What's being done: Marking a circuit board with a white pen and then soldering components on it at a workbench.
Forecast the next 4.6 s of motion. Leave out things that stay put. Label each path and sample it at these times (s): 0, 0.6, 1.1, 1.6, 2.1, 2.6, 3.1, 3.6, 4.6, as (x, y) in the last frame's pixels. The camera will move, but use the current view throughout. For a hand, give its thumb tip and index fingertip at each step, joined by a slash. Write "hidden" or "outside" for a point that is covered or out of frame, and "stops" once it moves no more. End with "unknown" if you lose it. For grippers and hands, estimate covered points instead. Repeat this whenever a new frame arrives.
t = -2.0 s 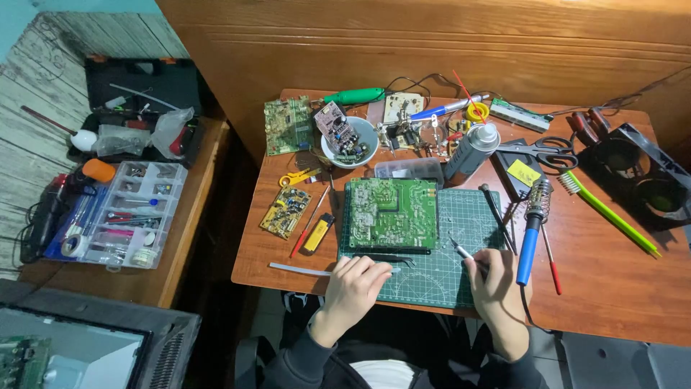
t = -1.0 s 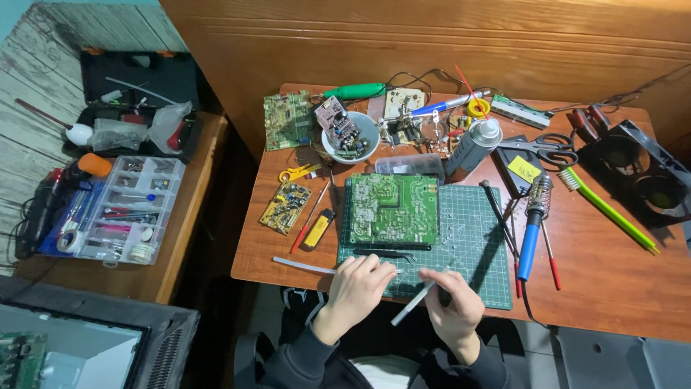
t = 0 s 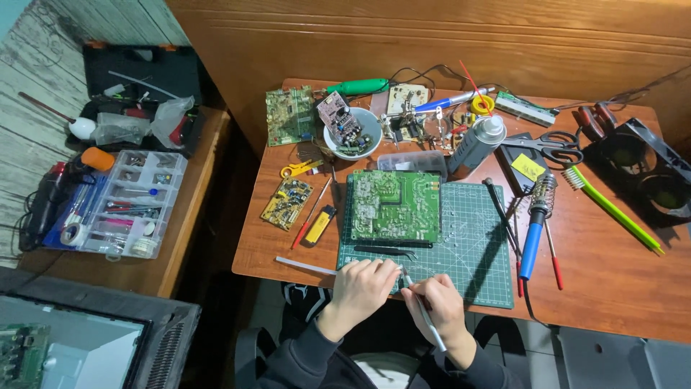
silver craft knife: (423, 310) (420, 311) (420, 314) (422, 313) (421, 313) (418, 313) (416, 308) (415, 306) (440, 305)
right hand: (405, 291)/(416, 297) (409, 290)/(415, 295) (409, 290)/(415, 300) (412, 289)/(418, 301) (411, 288)/(416, 301) (407, 285)/(414, 297) (407, 282)/(414, 295) (405, 281)/(411, 292) (430, 285)/(430, 281)

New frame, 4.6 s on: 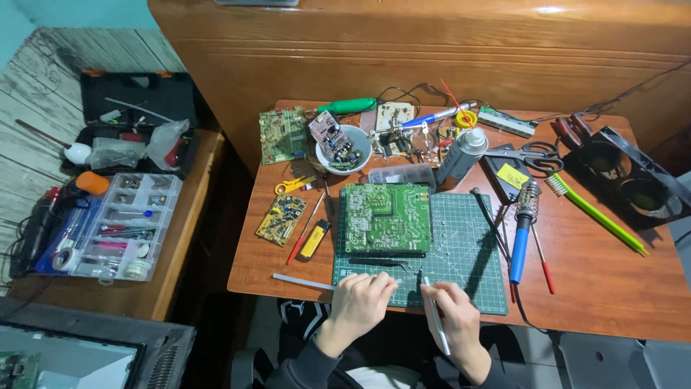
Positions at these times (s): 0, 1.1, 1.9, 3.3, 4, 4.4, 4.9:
silver craft knife: (435, 314) (430, 324) (420, 322) (420, 321) (446, 320) (447, 317) (452, 313)
right hand: (424, 295)/(424, 291) (416, 301)/(423, 307) (406, 301)/(414, 310) (404, 295)/(412, 303) (427, 300)/(430, 296) (431, 298)/(427, 291) (440, 295)/(442, 288)

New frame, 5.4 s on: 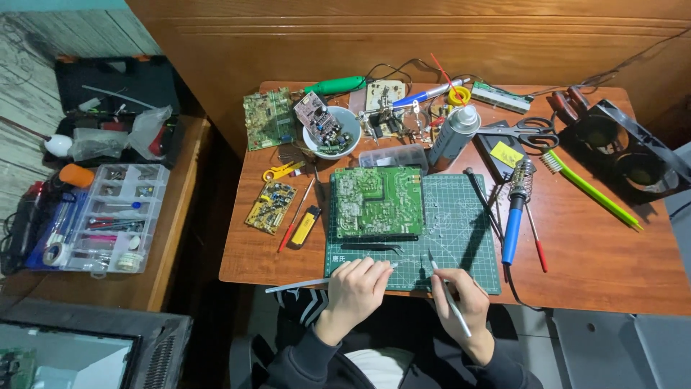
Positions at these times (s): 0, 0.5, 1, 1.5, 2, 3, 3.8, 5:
silver craft knife: (450, 297) (454, 293) (445, 294) (442, 305) (421, 311) (411, 310) (410, 304) (421, 312)
left hand: (390, 267)/(387, 268) (389, 268)/(388, 268) (390, 269)/(388, 268) (390, 268)/(385, 271) (391, 269)/(381, 279) (390, 272)/(380, 284) (391, 274)/(382, 283) (378, 262)/(372, 269)
right hand: (435, 277)/(435, 275) (439, 271)/(439, 274) (433, 272)/(435, 277) (423, 280)/(424, 284) (404, 290)/(410, 293) (403, 285)/(407, 299) (400, 276)/(411, 292) (405, 281)/(413, 294)

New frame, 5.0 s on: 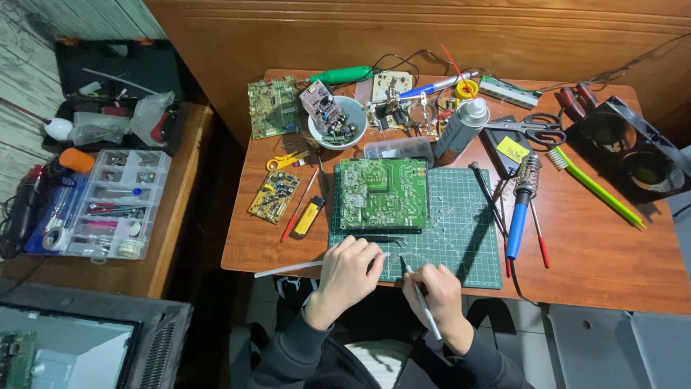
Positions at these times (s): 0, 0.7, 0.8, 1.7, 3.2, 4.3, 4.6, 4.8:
silver craft knife: (423, 304) (450, 294) (450, 296) (437, 290) stops
left hand: (382, 254)/(375, 260) (383, 251)/(386, 247) (383, 249)/(386, 243) (396, 250)/(399, 239) (402, 245)/(404, 236) (398, 243)/(406, 239) stops
right hand: (408, 273)/(416, 286) (441, 265)/(448, 277) (441, 266)/(448, 276) (427, 264)/(433, 273) (426, 263)/(434, 271) (426, 262)/(436, 274) stops

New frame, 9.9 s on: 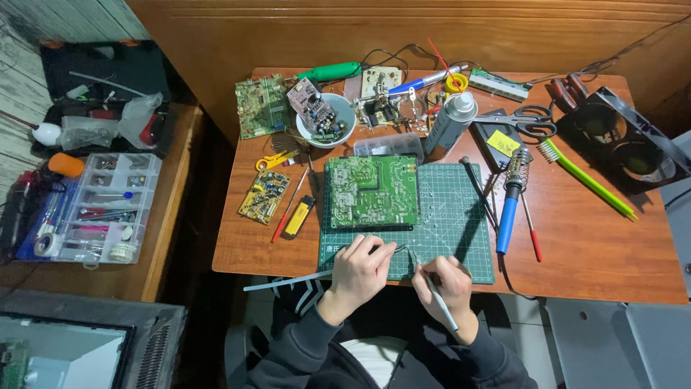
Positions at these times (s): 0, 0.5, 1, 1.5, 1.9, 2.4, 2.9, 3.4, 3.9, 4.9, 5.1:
silver craft knife: (435, 294) (432, 290) (427, 291) (430, 293) (443, 295) (441, 291) (436, 290) (440, 292) (452, 282) (446, 280) (446, 282)
right hand: (420, 264)/(428, 280) (415, 261)/(426, 279) (414, 262)/(421, 273) (417, 265)/(423, 278) (431, 260)/(444, 284) (425, 259)/(438, 278) (429, 256)/(440, 283) (426, 266)/(434, 282) (435, 254)/(440, 263) (427, 257)/(431, 265) (426, 261)/(432, 270)

